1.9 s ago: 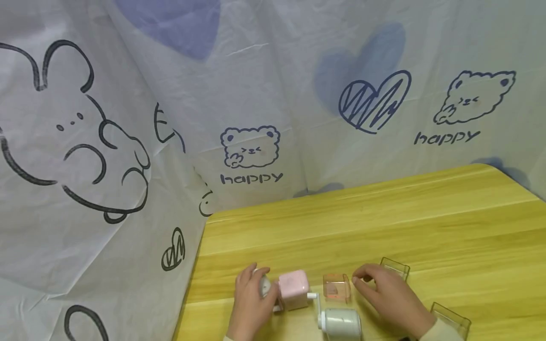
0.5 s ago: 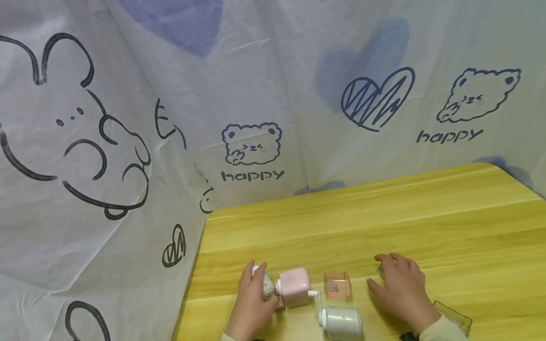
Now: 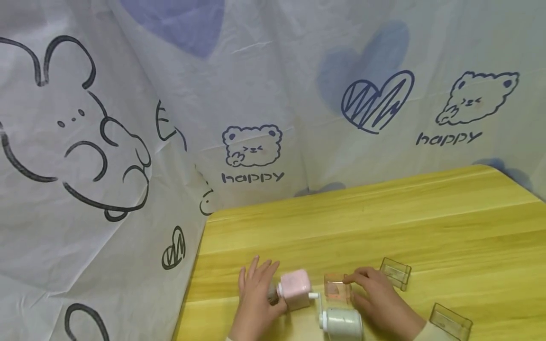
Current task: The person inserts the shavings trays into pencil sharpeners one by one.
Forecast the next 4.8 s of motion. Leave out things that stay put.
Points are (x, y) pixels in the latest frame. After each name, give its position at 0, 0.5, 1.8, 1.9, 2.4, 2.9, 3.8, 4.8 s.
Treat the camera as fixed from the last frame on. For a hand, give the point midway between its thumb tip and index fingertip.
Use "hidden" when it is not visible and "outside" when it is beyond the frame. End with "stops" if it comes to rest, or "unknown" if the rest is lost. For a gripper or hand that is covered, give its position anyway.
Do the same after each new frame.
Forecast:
pale green pencil sharpener with white crank: (344, 323) (344, 323) (343, 321) (343, 322) (358, 319) (374, 296) (376, 279) (376, 279)
left hand: (279, 275) (290, 284) (290, 284) (290, 284) (290, 284) (290, 284) (291, 285) (291, 288)
right hand: (341, 283) (339, 278) (332, 310) (333, 312) (349, 310) (366, 290) (337, 284) (330, 298)

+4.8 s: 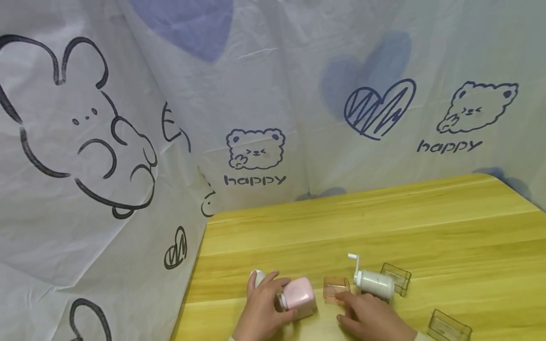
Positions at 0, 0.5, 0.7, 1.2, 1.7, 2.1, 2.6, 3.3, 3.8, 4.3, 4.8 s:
clear pink shavings tray: (336, 290) (333, 306) (335, 307) (334, 306) (332, 305) (333, 305) (333, 304) (334, 303) (333, 312) stops

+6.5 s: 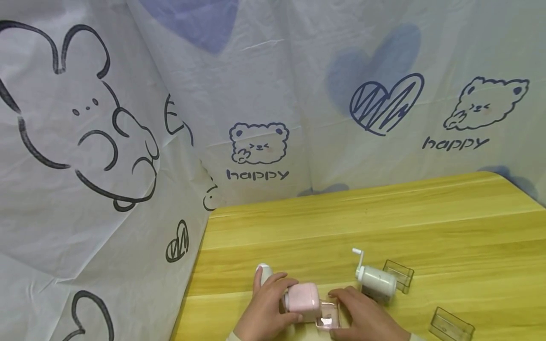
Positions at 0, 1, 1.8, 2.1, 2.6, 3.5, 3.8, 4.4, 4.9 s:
pink pencil sharpener: (303, 301) (300, 289) (289, 266) (297, 275) (302, 294) (307, 303) stops
clear pink shavings tray: (328, 314) (329, 303) (326, 291) (328, 291) (329, 303) (330, 311) stops
left hand: (298, 293) (295, 282) (283, 259) (290, 268) (297, 285) (301, 294) stops
right hand: (325, 307) (326, 297) (325, 285) (325, 283) (325, 294) (326, 302) stops

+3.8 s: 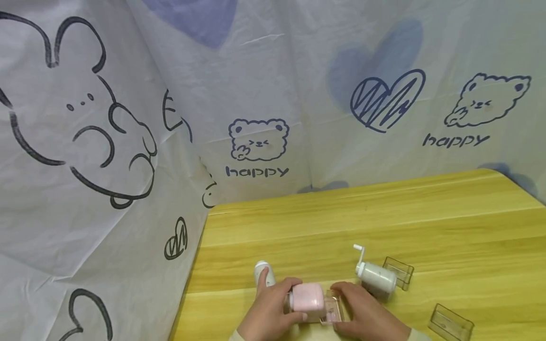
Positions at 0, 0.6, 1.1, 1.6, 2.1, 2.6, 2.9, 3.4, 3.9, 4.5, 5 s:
pink pencil sharpener: (307, 301) (307, 301) (307, 301) (306, 301) (305, 299) (300, 283) (298, 281) (298, 283) stops
clear pink shavings tray: (331, 309) (332, 310) (331, 311) (332, 310) (332, 309) (336, 282) (336, 272) (337, 275) (339, 293) (335, 285) (331, 287)
left hand: (302, 292) (301, 292) (301, 294) (302, 295) (301, 290) (295, 275) (293, 273) (293, 274) stops
right hand: (327, 300) (326, 300) (324, 301) (325, 300) (324, 299) (328, 276) (330, 268) (336, 267) (336, 269) (327, 279) (326, 277)

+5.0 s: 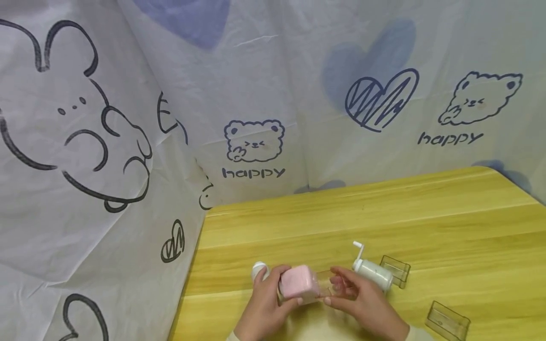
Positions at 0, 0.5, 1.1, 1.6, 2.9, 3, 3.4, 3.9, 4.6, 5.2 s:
pink pencil sharpener: (299, 285) (306, 292) (309, 300) stops
clear pink shavings tray: (328, 287) (333, 296) (332, 306) stops
left hand: (294, 276) (301, 283) (304, 292) stops
right hand: (324, 277) (319, 287) (323, 300) stops

